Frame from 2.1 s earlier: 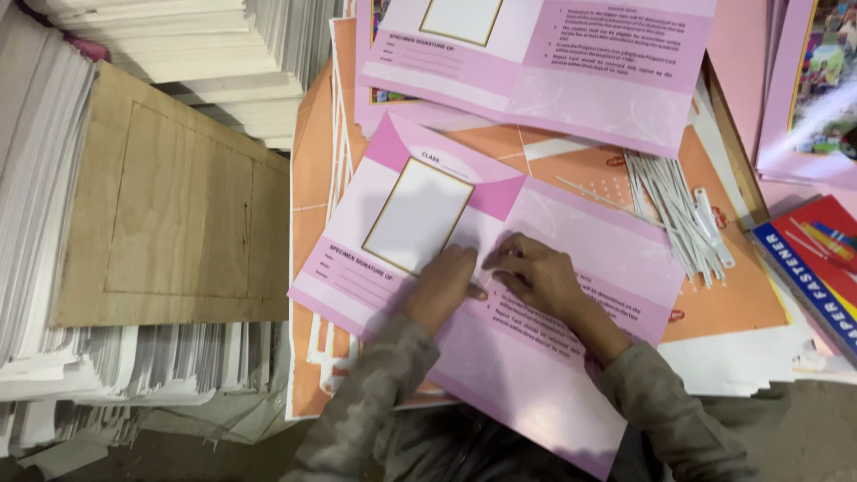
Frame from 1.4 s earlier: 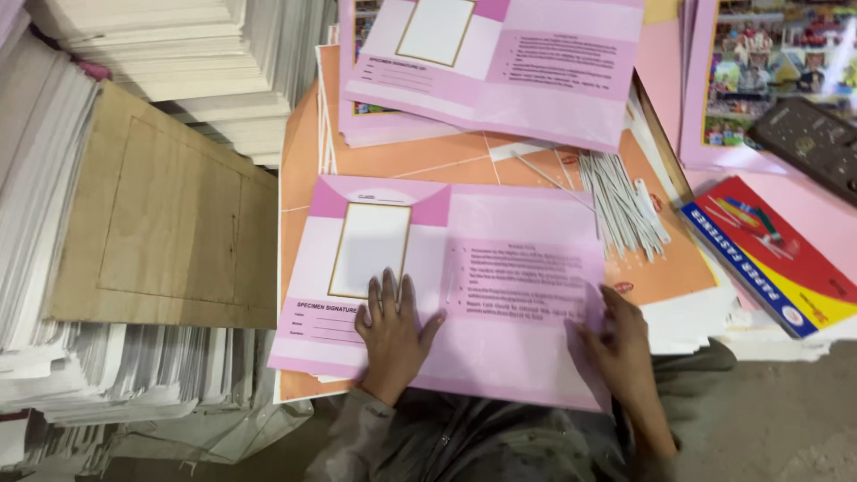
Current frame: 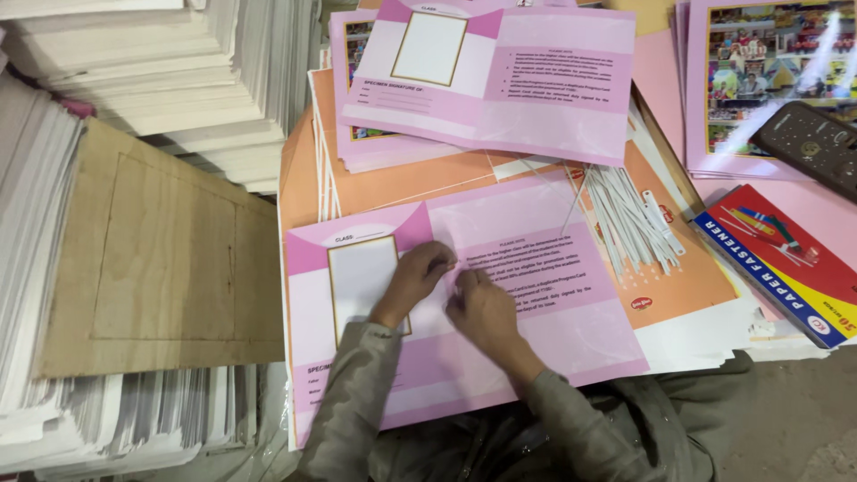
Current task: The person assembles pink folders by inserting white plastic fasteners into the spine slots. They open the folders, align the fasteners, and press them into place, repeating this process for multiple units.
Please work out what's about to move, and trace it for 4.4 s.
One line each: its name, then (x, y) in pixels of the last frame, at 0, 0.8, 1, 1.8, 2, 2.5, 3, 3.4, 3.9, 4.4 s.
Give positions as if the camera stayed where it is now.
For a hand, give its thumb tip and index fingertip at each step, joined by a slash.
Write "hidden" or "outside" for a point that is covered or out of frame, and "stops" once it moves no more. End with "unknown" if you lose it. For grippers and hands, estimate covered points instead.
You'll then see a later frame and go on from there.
pink printed folder: (455, 305) (471, 284) stops
left hand: (450, 267)/(448, 259) (467, 238)/(463, 230) (471, 239)/(466, 233) (475, 236)/(469, 230) (474, 236)/(469, 230) (473, 237)/(468, 231) (467, 239)/(464, 230) (466, 249)/(462, 207) (460, 262)/(477, 249) (464, 261)/(476, 248)
right hand: (455, 296)/(462, 284) (655, 191)/(661, 198) (643, 197)/(654, 195) (501, 232)/(497, 209) (481, 229)/(480, 200) (483, 240)/(470, 208) (491, 255)/(483, 241) (483, 260)/(479, 247) (491, 268)/(481, 254) (484, 285)/(483, 271)

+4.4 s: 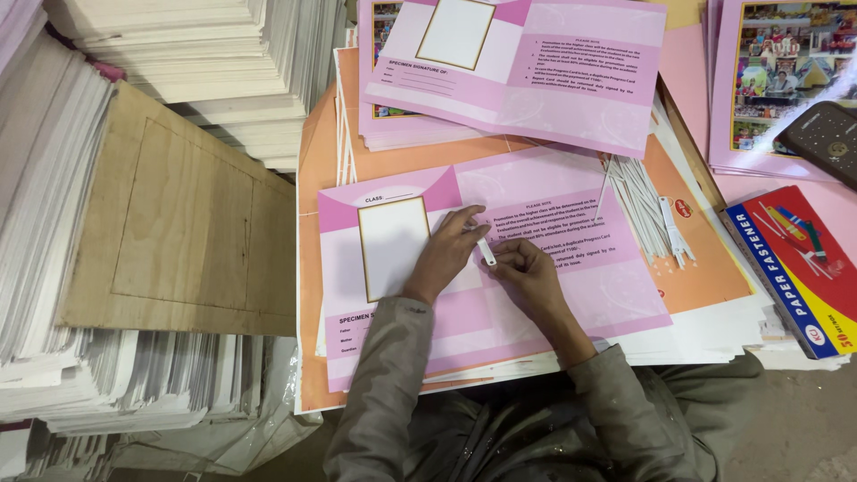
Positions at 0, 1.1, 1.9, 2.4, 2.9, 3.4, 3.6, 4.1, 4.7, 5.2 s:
left hand: (475, 240)/(488, 228) (453, 247)/(481, 213) (478, 248)/(474, 201) (477, 236)/(470, 200) (474, 235)/(468, 198) (480, 261)/(466, 197) (480, 265)/(468, 199) (483, 265)/(468, 200) (483, 256)/(465, 199) (484, 255)/(463, 196)
right hand: (494, 265)/(494, 252) (478, 282)/(482, 267) (495, 258)/(488, 248) (483, 239)/(490, 234) (485, 264)/(494, 258) (486, 259)/(497, 250) (487, 260)/(492, 249) (489, 262)/(488, 249) (490, 263)/(488, 240) (484, 260)/(486, 237)

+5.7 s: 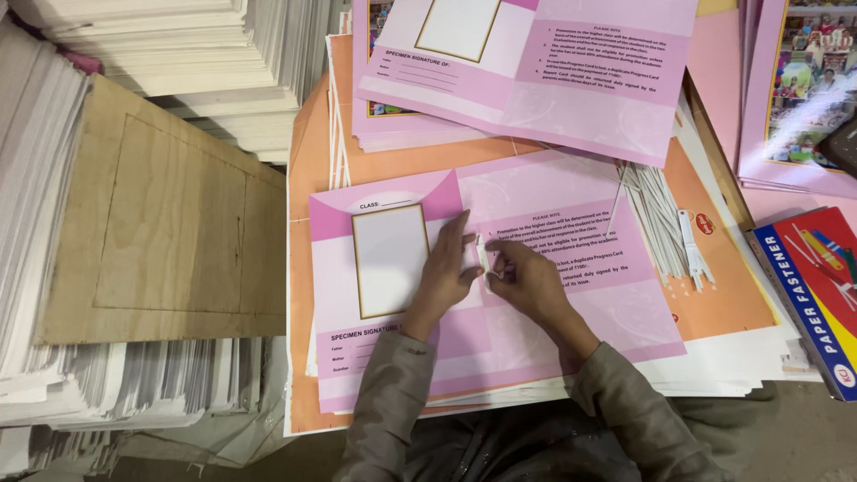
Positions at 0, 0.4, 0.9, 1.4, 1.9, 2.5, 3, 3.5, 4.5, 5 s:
left hand: (486, 271)/(467, 214) (481, 269)/(475, 219) (482, 271)/(474, 219) (487, 277)/(474, 226) (484, 277)/(474, 225) (479, 276)/(478, 226) (483, 277)/(478, 229) stops
right hand: (491, 280)/(490, 247) (491, 277)/(492, 253) (491, 277)/(495, 264) (491, 279)/(492, 253) (493, 278)/(492, 254) (492, 277)/(482, 234) (490, 263)/(492, 252) (485, 255)/(481, 233) (481, 238)/(484, 232) (495, 267)/(487, 257)

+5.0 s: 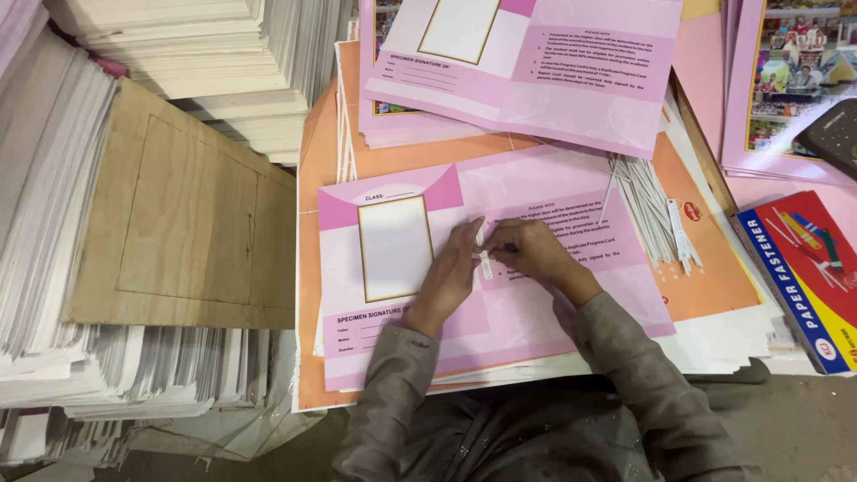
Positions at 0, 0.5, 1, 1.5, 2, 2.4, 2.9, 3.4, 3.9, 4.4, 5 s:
pink printed folder: (482, 261) (482, 261) (482, 261) (482, 261) (482, 261) (482, 261) (482, 261) (471, 271) (423, 263) (443, 350) (448, 259)
flat white plastic fastener bar: (485, 257) (486, 260) (485, 259) (485, 263) (485, 260) (484, 257) (487, 251) (471, 257) (436, 253) (446, 327) hidden
left hand: (473, 261)/(483, 219) (476, 253)/(485, 217) (473, 254)/(492, 222) (473, 261)/(490, 227) (469, 250)/(487, 215) (471, 239)/(476, 206) (433, 276)/(420, 247) (325, 329)/(314, 319) (222, 361)/(308, 288) (279, 317)/(332, 279) (384, 243)/(376, 235)
right hand: (494, 257)/(486, 247) (492, 254)/(490, 246) (494, 258)/(492, 252) (493, 264)/(489, 258) (490, 246)/(489, 240) (487, 237)/(487, 232) (555, 252)/(556, 237) (632, 292)/(647, 285) (608, 348)/(582, 318) (712, 360)/(688, 332) (461, 279)/(457, 237)

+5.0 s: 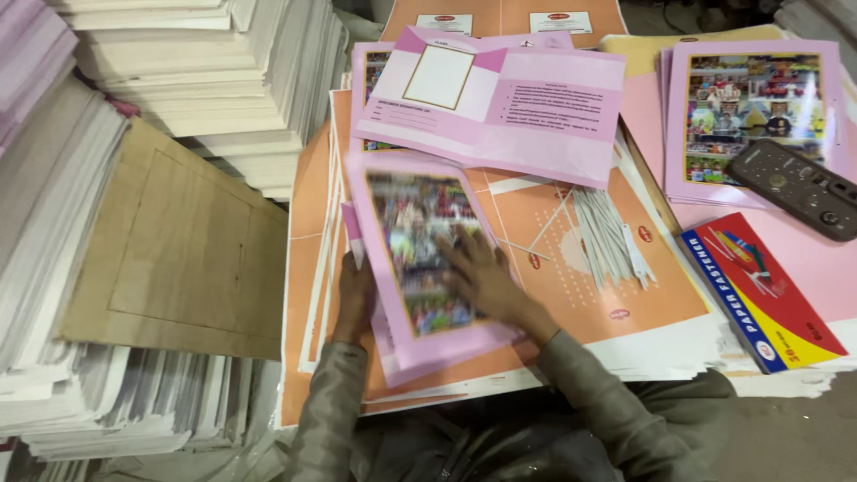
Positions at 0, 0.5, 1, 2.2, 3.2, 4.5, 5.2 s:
pink printed folder: (426, 265) (422, 261) (434, 246) (609, 87) (783, 73) (760, 94) (760, 94)
pink printed folder: (493, 104) (493, 104) (493, 104) (493, 104) (493, 104) (473, 233) (416, 288)
smartphone in brown decorated case: (797, 187) (797, 187) (797, 187) (797, 187) (832, 150) (813, 169) (813, 169)
left hand: (367, 253)/(360, 247) (502, 303)/(468, 265) (512, 337)/(498, 294) (516, 245)/(484, 206) (688, 142)/(660, 120) (482, 321)/(445, 251) (350, 277)/(360, 267)
right hand: (437, 281)/(434, 243) (489, 260)/(477, 243) (422, 182)/(433, 151) (677, 200)/(677, 173) (834, 197)/outside (625, 208)/(605, 177) (483, 255)/(481, 247)

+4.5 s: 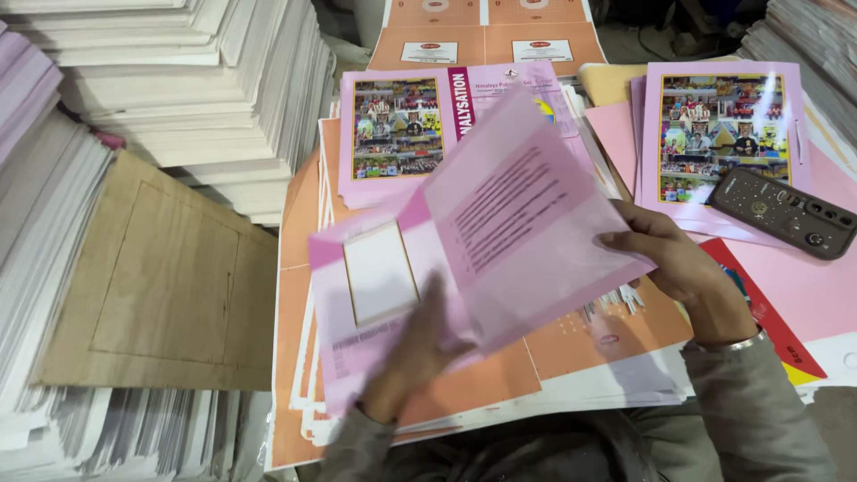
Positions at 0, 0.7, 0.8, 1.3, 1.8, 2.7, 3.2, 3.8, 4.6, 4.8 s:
pink printed folder: (462, 261) (408, 313) (414, 314) (410, 282) (411, 278) (414, 280) (412, 280) (423, 252) stops
thin white plastic fastener strip: (498, 257) (498, 257) (498, 257) (479, 245) (478, 244) (476, 242) (482, 254) (488, 269) (494, 257) (500, 260)
left hand: (471, 347)/(435, 279) (343, 304)/(353, 293) (350, 307)/(359, 295) (348, 262)/(362, 258) (345, 252)/(365, 252) (342, 255)/(366, 255) (338, 254)/(366, 254) (403, 292)/(422, 284) (480, 350)/(476, 339) (481, 356)/(478, 334)
right hand: (604, 239)/(586, 209) (472, 282)/(470, 274) (484, 257)/(481, 250) (486, 250)/(492, 245) (485, 252)/(489, 248) (484, 240)/(483, 242) (477, 246)/(478, 247) (504, 292)/(508, 286) (492, 252)/(494, 254) (494, 264)/(499, 257)

